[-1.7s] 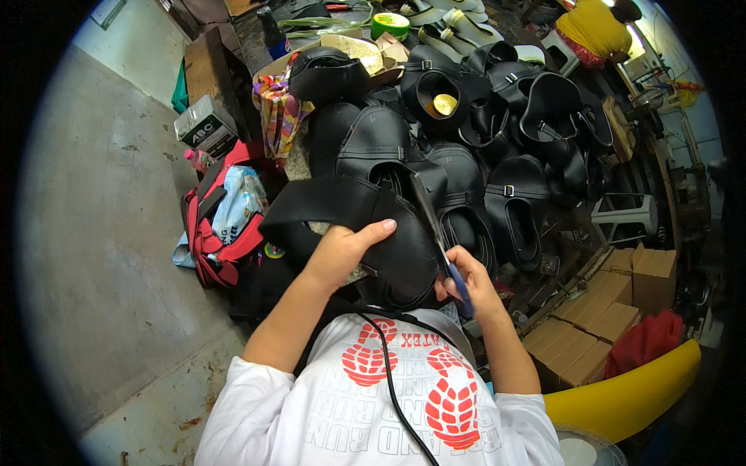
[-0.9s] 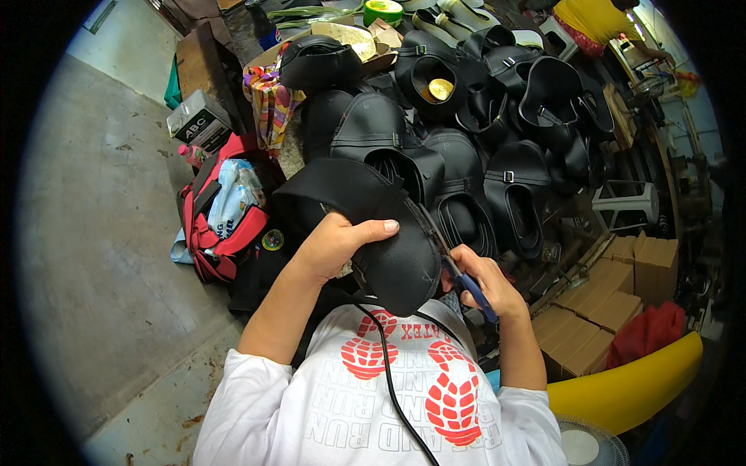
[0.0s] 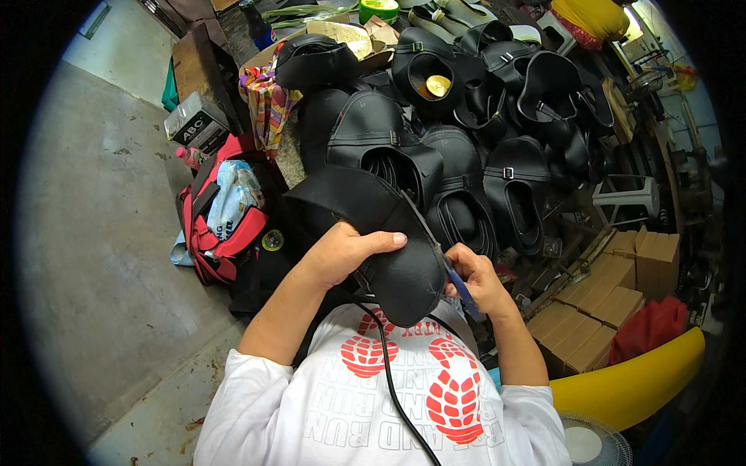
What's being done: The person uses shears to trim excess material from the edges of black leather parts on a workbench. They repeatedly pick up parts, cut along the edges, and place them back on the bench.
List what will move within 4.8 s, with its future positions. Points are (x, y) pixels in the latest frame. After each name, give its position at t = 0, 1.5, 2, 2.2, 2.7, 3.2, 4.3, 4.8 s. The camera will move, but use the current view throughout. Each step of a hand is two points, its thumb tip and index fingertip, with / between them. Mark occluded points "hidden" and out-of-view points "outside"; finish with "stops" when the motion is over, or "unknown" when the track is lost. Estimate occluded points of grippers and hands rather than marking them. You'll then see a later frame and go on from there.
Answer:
blue-handled shears: (443, 259) (523, 220) (507, 221) (561, 234) (557, 232) (556, 215) (560, 172) (525, 230)
black leather shoe upper: (373, 233) (448, 193) (475, 195) (520, 217) (531, 189) stops
black leather shoe upper: (424, 63) (424, 63) (424, 63) (424, 63) (424, 63) (424, 63) (493, 166) (393, 167)
left hand: (399, 241)/(403, 223) (447, 289)/(465, 281) (430, 213)/(441, 191) (447, 232)/(457, 205) (446, 244)/(451, 214) (452, 235)/(453, 207) (474, 257)/(461, 241) (417, 166)/(442, 148)
right hand: (438, 290)/(445, 268) (491, 238)/(511, 229) (502, 251)/(521, 236) (550, 257)/(565, 249) (549, 246)/(561, 245) (543, 229)/(558, 232) (524, 190)/(527, 164) (490, 265)/(498, 236)

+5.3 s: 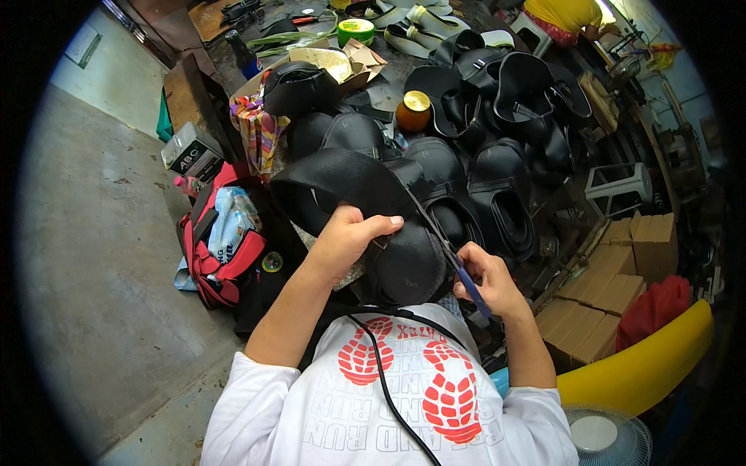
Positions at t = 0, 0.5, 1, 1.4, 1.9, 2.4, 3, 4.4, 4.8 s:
blue-handled shears: (450, 254) (448, 264) (548, 205) (539, 252) (528, 211) (560, 235) (534, 276) (464, 227) (459, 244)
black leather shoe upper: (371, 212) (369, 218) (426, 221) (452, 204) (460, 210) (499, 210) (503, 207) (359, 187) (367, 196)
left hand: (396, 218)/(397, 229) (400, 226)/(399, 239) (424, 276)/(428, 264) (440, 271)/(467, 226) (467, 248)/(474, 229) (499, 259)/(505, 243) (472, 152)/(495, 169) (384, 184)/(387, 176) (390, 197)/(391, 195)
right hand: (450, 289)/(460, 268) (443, 283)/(453, 274) (523, 242)/(520, 216) (530, 258)/(522, 256) (513, 225)/(520, 225) (537, 243)/(545, 239) (480, 285)/(506, 265) (470, 255)/(451, 252) (454, 278)/(444, 259)

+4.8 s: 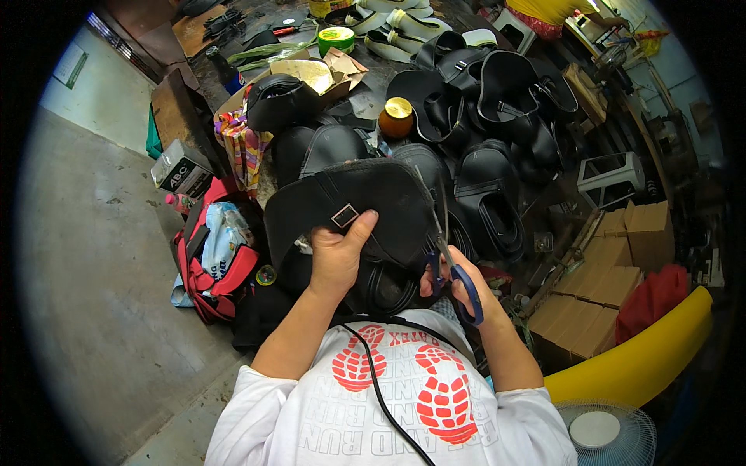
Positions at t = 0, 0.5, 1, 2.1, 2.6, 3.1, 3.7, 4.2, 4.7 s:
blue-handled shears: (445, 252) (440, 252) (444, 256) (447, 267) (447, 268) (503, 193) (541, 274) (523, 251) (534, 254)
black leather shoe upper: (353, 207) (351, 215) (359, 223) (369, 246) (377, 253) (457, 253) (501, 189) (503, 191) (506, 163)
left hand: (371, 210)/(372, 208) (372, 220)/(370, 227) (373, 229)/(369, 226) (385, 276)/(385, 268) (395, 288)/(399, 277) (427, 334)/(417, 308) (492, 260)/(493, 240) (484, 209)/(491, 204) (478, 127)/(449, 100)
right hand: (442, 285)/(431, 267) (434, 286)/(436, 272) (441, 288)/(442, 277) (446, 304)/(457, 280) (447, 304)/(454, 284) (516, 223)/(483, 213) (530, 279)/(527, 271) (505, 260)/(511, 259) (517, 257)/(522, 262)

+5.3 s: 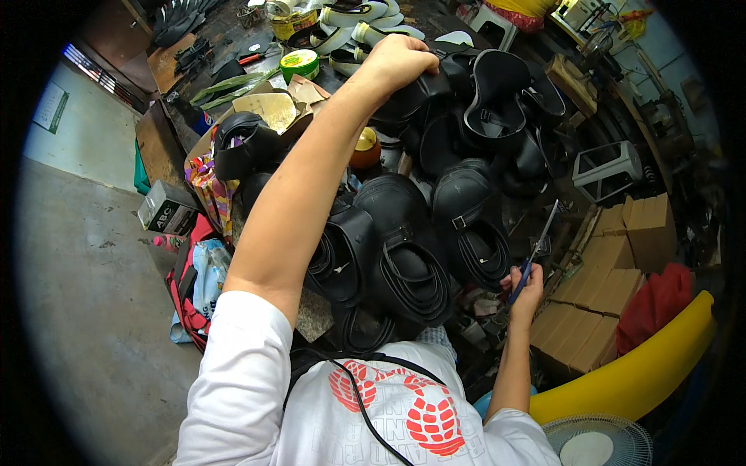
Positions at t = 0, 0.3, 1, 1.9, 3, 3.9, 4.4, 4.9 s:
blue-handled shears: (533, 256) (477, 196) (424, 161) (436, 158) (450, 228) (446, 263) (424, 292) (525, 274)
black leather shoe upper: (408, 99) (391, 109) (336, 135) (382, 175) (324, 253) (337, 262) (340, 269) (409, 304)
left hand: (434, 70)/(432, 66) (396, 94)/(397, 80) (355, 172)/(362, 152) (380, 146)/(375, 115) (284, 261)/(292, 213) (378, 238)/(382, 235) (388, 241)/(389, 235) (427, 336)/(436, 276)
right hand: (512, 265)/(518, 267) (484, 209)/(467, 221) (441, 163)/(428, 188) (454, 174)/(442, 184) (462, 263)/(427, 246) (435, 290)/(432, 283) (416, 322)/(420, 320) (471, 307)/(492, 276)

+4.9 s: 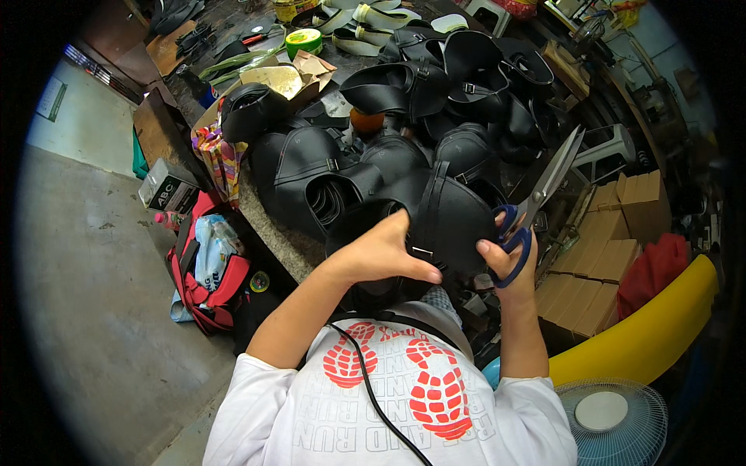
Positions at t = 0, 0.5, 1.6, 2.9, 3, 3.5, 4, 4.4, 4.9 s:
blue-handled shears: (528, 212) (449, 249) (584, 234) (521, 173) (500, 152) (442, 107) (436, 101) (428, 107) (451, 171)
black leather shoe upper: (425, 224) (373, 203) (505, 214) (479, 159) stops
black leather shoe upper: (394, 90) (394, 90) (394, 90) (414, 85) (408, 87) (372, 81) (369, 86) (365, 92) (394, 112)
left hand: (441, 273)/(444, 219) (407, 203)/(411, 197) (489, 253)/(484, 247) (430, 58)/(419, 69) (429, 61)/(417, 69) (388, 75)/(386, 79) (384, 81)/(378, 82) (386, 91)/(379, 78) (407, 114)/(396, 88)
right hand: (480, 244)/(497, 217) (451, 289)/(449, 272) (563, 253)/(563, 231) (496, 191)/(505, 188) (493, 169)/(489, 173) (460, 109)/(449, 141) (451, 100)/(442, 128) (442, 105)/(431, 134) (446, 194)/(453, 195)

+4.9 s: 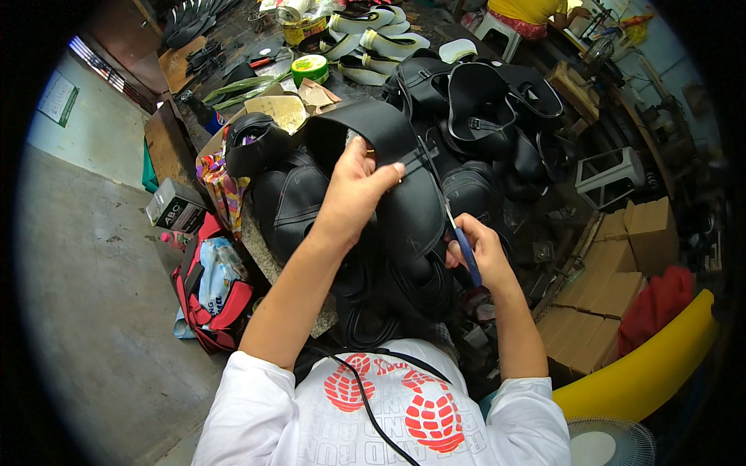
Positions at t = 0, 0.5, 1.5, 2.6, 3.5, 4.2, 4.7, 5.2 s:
blue-handled shears: (450, 219) (475, 248) (450, 286) (586, 280) (526, 218) (536, 222) (537, 199) (462, 217)
black leather shoe upper: (390, 163) (390, 221) (380, 241) (533, 310) (481, 215) (491, 211) stops
black leather shoe upper: hidden hidden (443, 151) (443, 151) (443, 151) (443, 151) (482, 107) (414, 192)
black leather shoe upper with pale edge: (480, 105) (480, 105) (480, 105) (480, 105) (480, 105) (480, 105) (520, 74) (470, 123)
left hand: (404, 167)/(395, 135) (395, 190)/(390, 168) (401, 219)/(409, 245) (488, 287)/(501, 239) (470, 208)/(486, 195) (500, 165)/(502, 125) (491, 92)/(487, 87) (395, 200)/(398, 173)
right hand: (444, 243)/(451, 243) (458, 274)/(459, 265) (439, 305)/(444, 294) (554, 312)/(563, 273) (507, 236)/(529, 232) (512, 237)/(533, 234) (519, 216)/(518, 214) (486, 223)/(450, 245)

